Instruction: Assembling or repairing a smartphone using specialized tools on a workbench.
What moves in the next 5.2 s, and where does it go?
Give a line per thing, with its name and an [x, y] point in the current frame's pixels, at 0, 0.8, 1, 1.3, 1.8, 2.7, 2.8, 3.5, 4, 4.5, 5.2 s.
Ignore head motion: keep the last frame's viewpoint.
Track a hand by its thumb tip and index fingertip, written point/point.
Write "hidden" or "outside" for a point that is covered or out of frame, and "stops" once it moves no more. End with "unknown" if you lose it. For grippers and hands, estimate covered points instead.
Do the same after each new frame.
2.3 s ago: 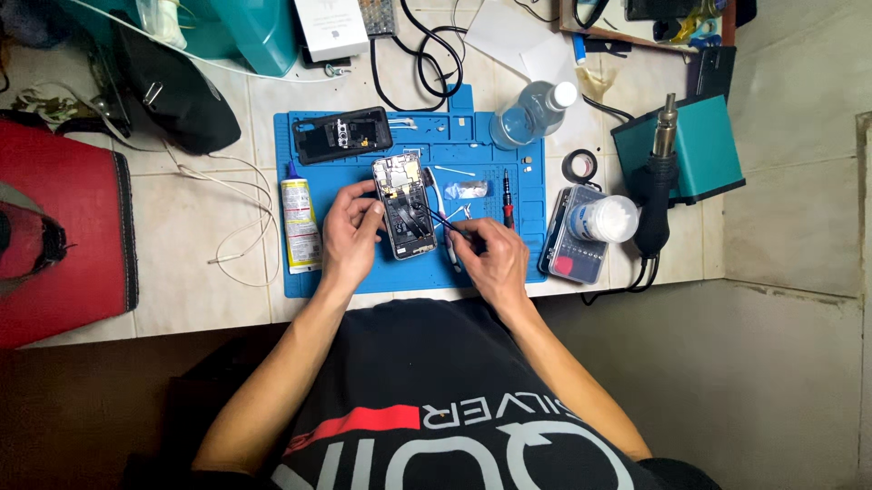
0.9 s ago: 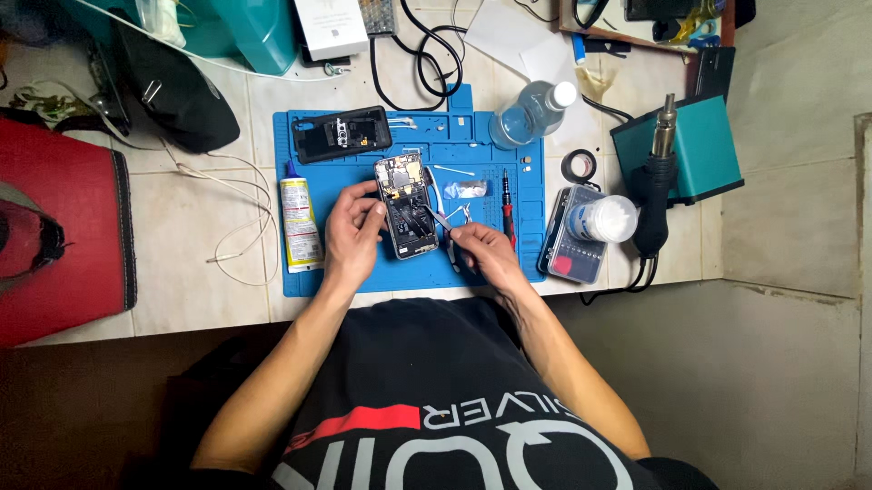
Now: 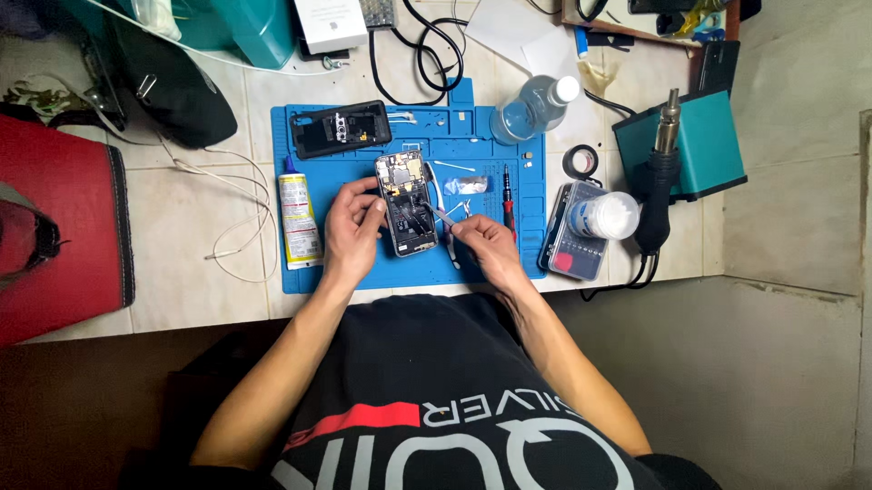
opened smartphone body: [406, 203] [404, 224] [405, 227] [407, 229] stops
black tweezers: [447, 220] [458, 207] [459, 206] [457, 211] [452, 221] [474, 210] [474, 212] [463, 234] [467, 227] stops
small black phone component: hidden hidden hidden hidden [422, 206] [386, 189] [399, 191] [403, 201] [401, 199] [400, 169] [366, 170]
white cotton swab: [455, 166] [455, 166] [455, 166] [455, 166] [455, 166] [455, 166] [455, 166] [455, 166] [455, 166] [439, 165] [485, 186]
left hand: [381, 204]/[376, 183] [382, 217]/[384, 200] [385, 221]/[384, 203] [395, 219]/[397, 204] [412, 198]/[437, 199] [410, 188]/[414, 183] [421, 194]/[422, 189] [420, 205]/[418, 201] [417, 201]/[414, 196] [395, 167]/[407, 165] [354, 169]/[370, 165]
right hand: [455, 227]/[456, 233] [469, 218]/[469, 225] [471, 218]/[472, 226] [471, 220]/[472, 230] [466, 230]/[468, 242] [475, 233]/[481, 225] [472, 236]/[481, 223] [457, 209]/[462, 206] [453, 176]/[457, 171] [443, 173]/[454, 171] [491, 185]/[495, 187]

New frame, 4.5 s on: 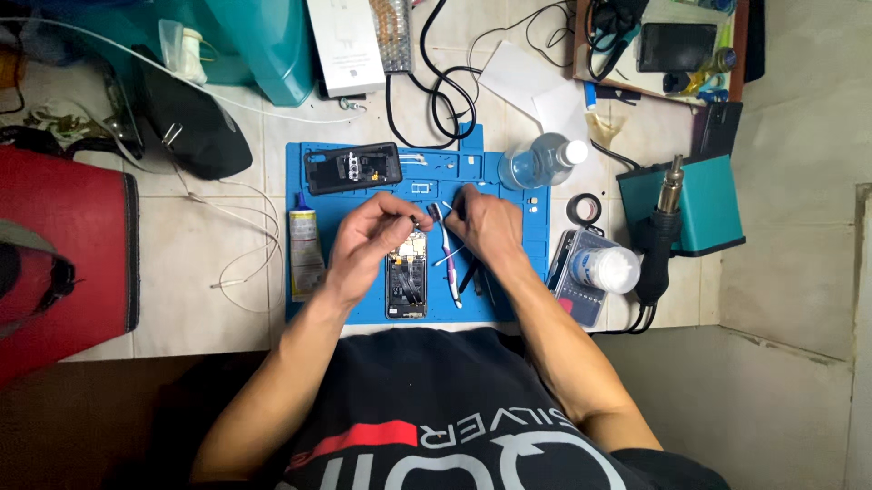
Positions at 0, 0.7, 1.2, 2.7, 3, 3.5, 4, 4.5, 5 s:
small black phone component: [413, 220] [379, 219] [391, 239] [425, 291] [422, 291] [366, 245] [395, 272] [417, 287] [414, 286]
white cotton swab: [448, 207] [496, 244] [518, 228] [502, 329] [488, 325] [546, 272] [531, 281] [475, 316] [469, 314]
left hand: [408, 219]/[420, 216] [368, 219]/[384, 213] [382, 238]/[403, 235] [422, 296]/[435, 281] [419, 299]/[432, 283] [359, 249]/[369, 236] [390, 274]/[398, 262] [413, 294]/[420, 281] [414, 292]/[416, 279]
right hand: [451, 213]/[462, 211] [500, 240]/[504, 240] [521, 224]/[513, 219] [478, 322]/[490, 309] [467, 315]/[476, 307] [535, 266]/[543, 259] [526, 274]/[528, 265] [461, 310]/[465, 301] [456, 307]/[457, 298]

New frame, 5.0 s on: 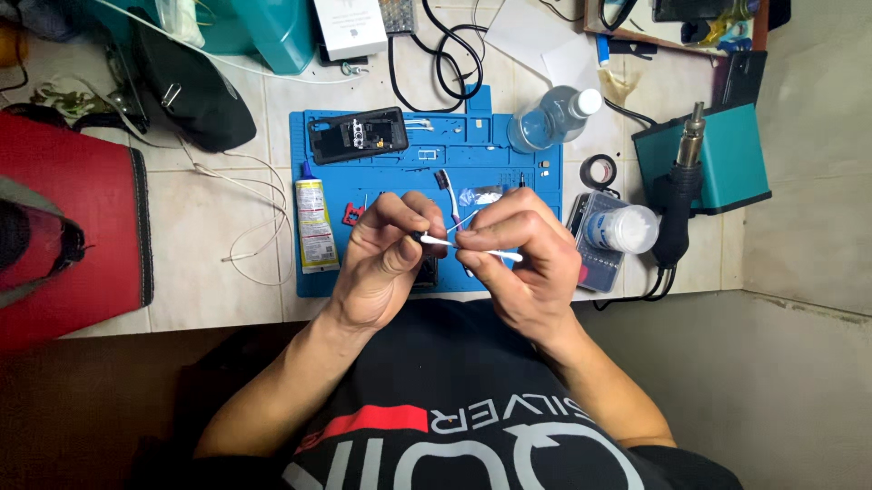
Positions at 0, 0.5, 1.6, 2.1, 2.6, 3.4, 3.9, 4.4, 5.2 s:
small black phone component: [417, 235] [424, 240] [427, 239] [416, 216] [446, 225] stops
white cotton swab: [471, 248] [479, 254] [480, 255] [607, 193] [541, 228] [504, 248] [507, 239] [508, 241] [500, 243]
left hand: [416, 241]/[419, 229] [421, 244]/[423, 230] [424, 241]/[427, 231] [411, 220]/[416, 214] [440, 230]/[451, 214] [441, 233]/[449, 220] [446, 225]/[453, 217] [450, 228]/[455, 218] [441, 228]/[451, 219]
right hand: [459, 248]/[460, 240] [442, 243]/[445, 236] [444, 240]/[445, 238] [567, 190]/[561, 195] [507, 223]/[520, 218] [466, 240]/[473, 233] [474, 231]/[475, 229] [473, 232]/[478, 229] [465, 237]/[473, 232]

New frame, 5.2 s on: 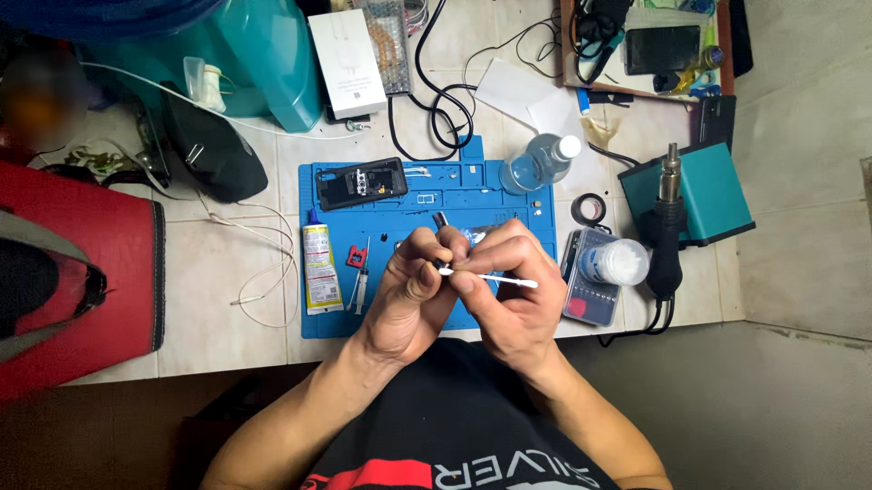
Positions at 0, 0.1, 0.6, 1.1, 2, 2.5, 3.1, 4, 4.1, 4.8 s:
small black phone component: [439, 264] [438, 266] [439, 265] [437, 263] [443, 265] [445, 259] [438, 257] [433, 269] [433, 267] [386, 244]
white cotton swab: [488, 276] [487, 277] [486, 273] [487, 277] [490, 272] [489, 274] [483, 274] [479, 280] [481, 279] [517, 248]
left hand: [434, 265]/[444, 257] [435, 266]/[445, 257] [435, 269]/[444, 258] [436, 267]/[443, 256] [443, 273]/[448, 259] [442, 263]/[452, 251] [432, 258]/[444, 247] [429, 272]/[437, 262] [430, 271]/[438, 262] [380, 244]/[385, 238]
right hand: [455, 271]/[462, 267] [454, 272]/[461, 267] [454, 266]/[461, 262] [453, 266]/[462, 264] [456, 262]/[465, 259] [458, 258]/[466, 257] [451, 257]/[460, 259] [444, 271]/[453, 268] [444, 268]/[455, 267] [498, 241]/[504, 250]

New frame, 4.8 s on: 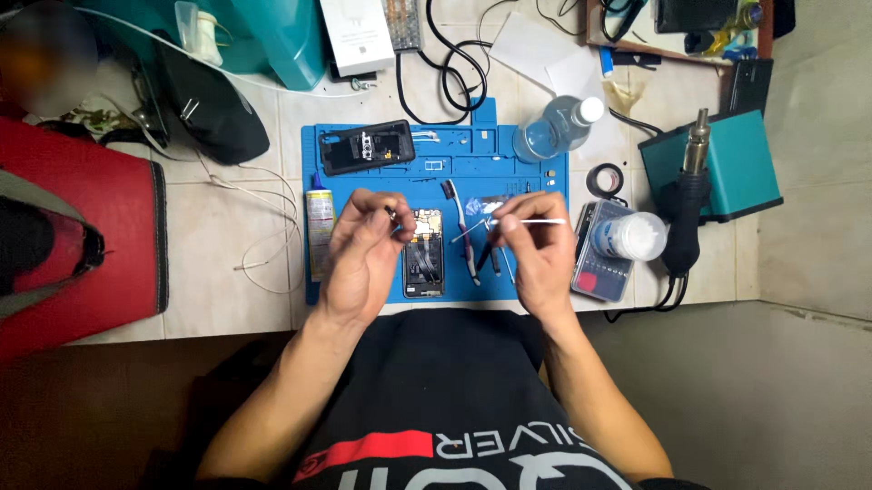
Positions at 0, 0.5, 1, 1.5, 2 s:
small black phone component: [391, 214] [409, 222] [426, 233] stops
white cotton swab: [529, 220] [505, 214] [477, 223] [475, 220] [469, 223]
left hand: [384, 213]/[390, 207] [403, 223]/[408, 215] [423, 238]/[424, 230] [422, 231]/[425, 218] [425, 244]/[420, 215]
right hand: [509, 212]/[515, 223] [487, 211]/[479, 208] [442, 235]/[434, 229] [438, 230]/[435, 229] [432, 228]/[434, 230]

